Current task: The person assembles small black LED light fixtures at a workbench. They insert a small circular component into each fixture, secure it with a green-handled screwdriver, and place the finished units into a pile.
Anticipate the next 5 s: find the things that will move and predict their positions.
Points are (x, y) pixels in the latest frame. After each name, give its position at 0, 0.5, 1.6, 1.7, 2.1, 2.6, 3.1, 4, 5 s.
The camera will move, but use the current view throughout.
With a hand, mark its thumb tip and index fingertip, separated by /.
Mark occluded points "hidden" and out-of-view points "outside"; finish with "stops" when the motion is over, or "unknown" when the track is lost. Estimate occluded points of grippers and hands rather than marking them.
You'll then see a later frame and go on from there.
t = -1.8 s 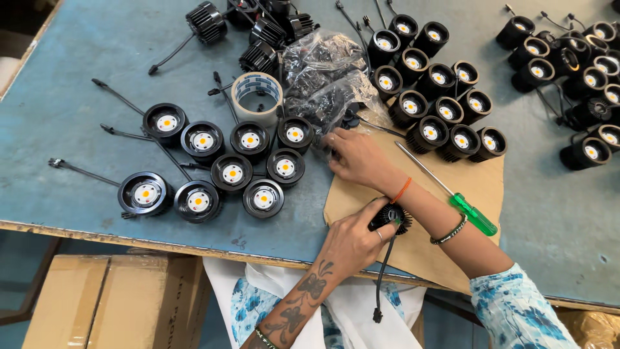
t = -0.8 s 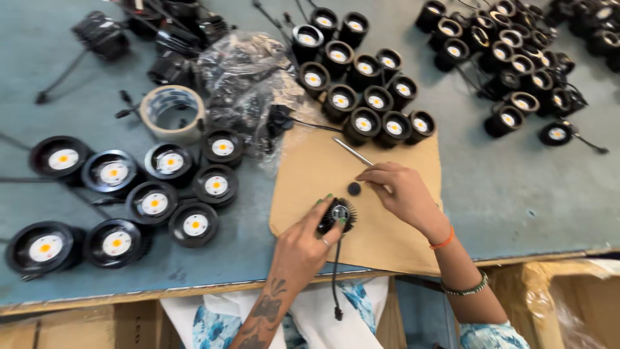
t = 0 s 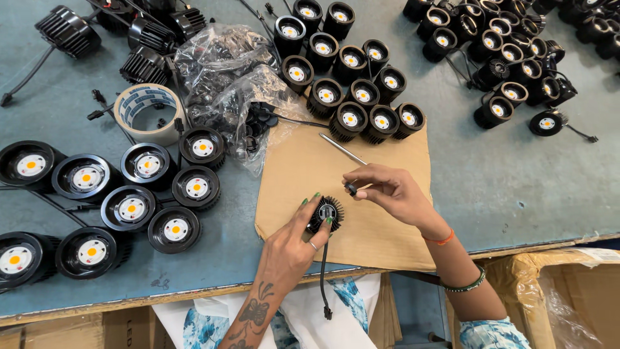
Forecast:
small round black cap: (351, 188) (333, 211) (337, 211) (338, 214) (335, 212) (331, 214) (332, 213) (338, 211) (341, 211)
green-handled screwdriver: (364, 164) (364, 164) (364, 164) (364, 164) (364, 164) (375, 172) (431, 214) (424, 185) (437, 197)
left hand: (315, 235)/(327, 224) (321, 237)/(328, 232) (329, 239)/(329, 224) (335, 238)/(328, 215) (329, 235)/(335, 212) (328, 240)/(329, 217) (329, 236)/(328, 217) (334, 221)/(339, 197) (341, 224)/(343, 201)
right hand: (359, 193)/(347, 176) (345, 217)/(332, 200) (351, 218)/(335, 212) (350, 218)/(337, 199) (344, 218)/(339, 163) (383, 191)/(387, 174) (486, 187)/(449, 218) (393, 183)/(379, 213) (398, 189)/(384, 217)

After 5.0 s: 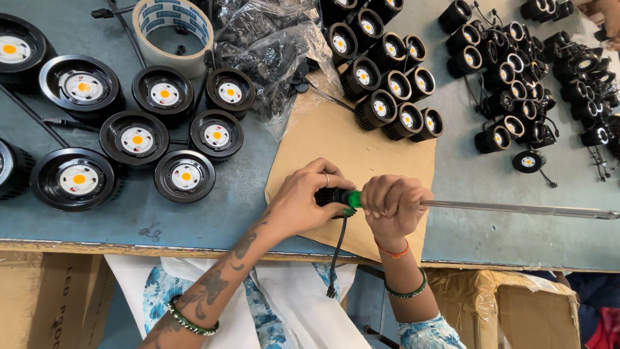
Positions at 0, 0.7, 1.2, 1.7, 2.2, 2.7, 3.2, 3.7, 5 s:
black finned LED fixture with cable: (335, 201) (340, 198) (341, 199) (339, 199) (337, 198) (332, 199) (333, 204) (334, 204) (322, 203)
small round black cap: (347, 198) (349, 198) (348, 199) (349, 199) (346, 193) (321, 173) (324, 185) (327, 187) (308, 177)
green-handled screwdriver: (460, 206) (500, 228) (492, 221) (457, 201) (500, 195) (380, 178) (384, 185) stops
left hand: (343, 211)/(352, 188) (342, 207)/(347, 189) (340, 208)/(346, 190) (341, 208)/(346, 191) (342, 202)/(344, 185) (317, 184)/(318, 166) (322, 196)/(323, 176) (325, 196)/(326, 177) (302, 192)/(313, 180)
right hand: (420, 189)/(392, 213) (480, 210)/(430, 222) (484, 205)/(439, 223) (426, 203)/(393, 213) (462, 180)/(440, 203) (380, 189)/(390, 186) (352, 213)/(357, 204) (354, 202)/(353, 196) (351, 192)/(341, 188)

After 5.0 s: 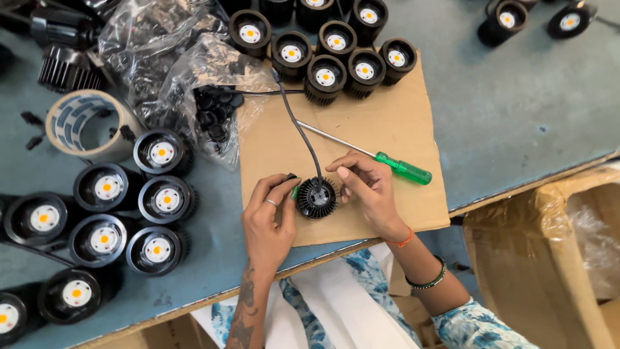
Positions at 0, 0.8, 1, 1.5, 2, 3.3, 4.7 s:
small round black cap: (291, 178) (298, 176) (298, 175) (304, 178) (306, 178) (288, 177) (326, 186)
left hand: (291, 195)/(296, 179) (321, 222)/(305, 177) (321, 221)/(304, 177) (323, 222)/(308, 181) (327, 220)/(313, 181) (298, 216)/(292, 182) (336, 229)/(338, 213)
right hand: (341, 172)/(331, 171) (326, 187)/(318, 178) (319, 198)/(314, 177) (325, 203)/(314, 177) (322, 200)/(314, 174) (349, 224)/(330, 212) (335, 193)/(320, 175)

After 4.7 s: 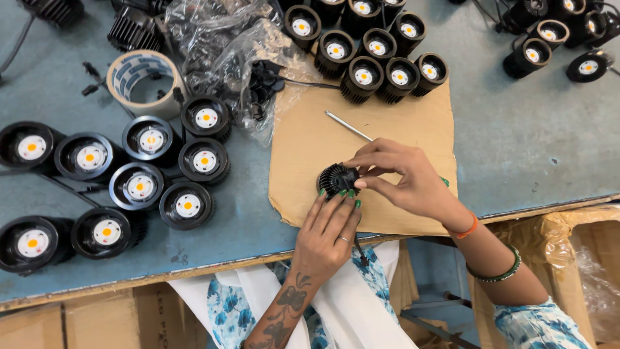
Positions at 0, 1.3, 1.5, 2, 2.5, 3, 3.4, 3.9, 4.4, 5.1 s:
small round black cap: (351, 176) (360, 176) (359, 177) (362, 177) (361, 178) (352, 177) (350, 175) (344, 179) (341, 181) (335, 176)
left hand: (350, 223)/(355, 206) (361, 220)/(362, 210) (361, 220)/(361, 209) (363, 223)/(364, 214) (363, 222)/(363, 213) (337, 196)/(341, 180) (336, 187)/(344, 174) (334, 188)/(342, 171) (332, 192)/(335, 174) (324, 181)/(330, 165)
right hand: (358, 185)/(346, 165) (370, 182)/(361, 171) (368, 188)/(355, 173) (370, 187)/(359, 172) (374, 185)/(356, 175) (366, 185)/(352, 178) (360, 182)/(356, 174) (356, 188)/(350, 179) (342, 216)/(350, 194) (344, 214)/(343, 190)

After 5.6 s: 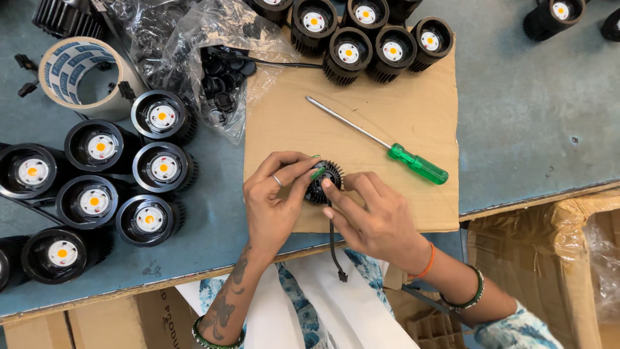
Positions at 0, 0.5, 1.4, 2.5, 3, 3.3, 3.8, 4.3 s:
black finned LED fixture with cable: (323, 182) (325, 181) (319, 182) (315, 183) (306, 180) (305, 180) (304, 181) (308, 176)
small round black cap: (318, 167) (324, 172) hidden (283, 162) (306, 174) (303, 174) (306, 179) (312, 176)
left hand: (310, 172)/(314, 155) (312, 184)/(322, 164) (264, 156)/(265, 146) (276, 166)/(288, 150) (303, 184)/(307, 165) (304, 188)/(306, 169) (304, 192)/(302, 167) (308, 194)/(313, 158)
right hand: (327, 209)/(324, 181) (324, 208)/(326, 181) (325, 207)/(327, 193) (320, 207)/(322, 194) (307, 209)/(310, 193) (305, 212)/(310, 197) (329, 197)/(324, 180) (328, 186)/(318, 174)

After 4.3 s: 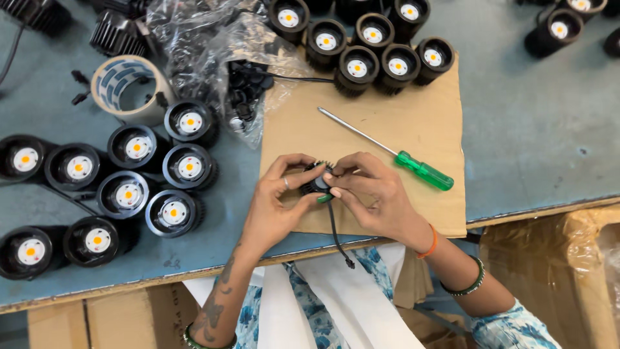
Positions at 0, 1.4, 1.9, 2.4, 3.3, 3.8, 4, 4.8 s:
black finned LED fixture with cable: (319, 181) (323, 182) (322, 181) (327, 178) (335, 178) (335, 176) stops
small round black cap: (323, 181) (328, 181) (326, 178) (335, 170) (343, 171) stops
green-handled screwdriver: (389, 151) (389, 151) (425, 128) (445, 148) (457, 160) (455, 140) (484, 127) (444, 111)
left hand: (319, 199)/(324, 165) (320, 189)/(327, 167) (322, 189)/(326, 169) (331, 184)/(335, 165) (343, 180)/(340, 165) (341, 182)/(339, 167) (342, 183)/(341, 161) (351, 196)/(309, 117)
right hand: (337, 192)/(328, 179) (356, 187)/(339, 172) (430, 140)/(430, 134) (385, 149)/(380, 171) (390, 150)/(388, 177) (381, 142)/(385, 168) (431, 131)/(412, 155) (396, 120)/(391, 153)

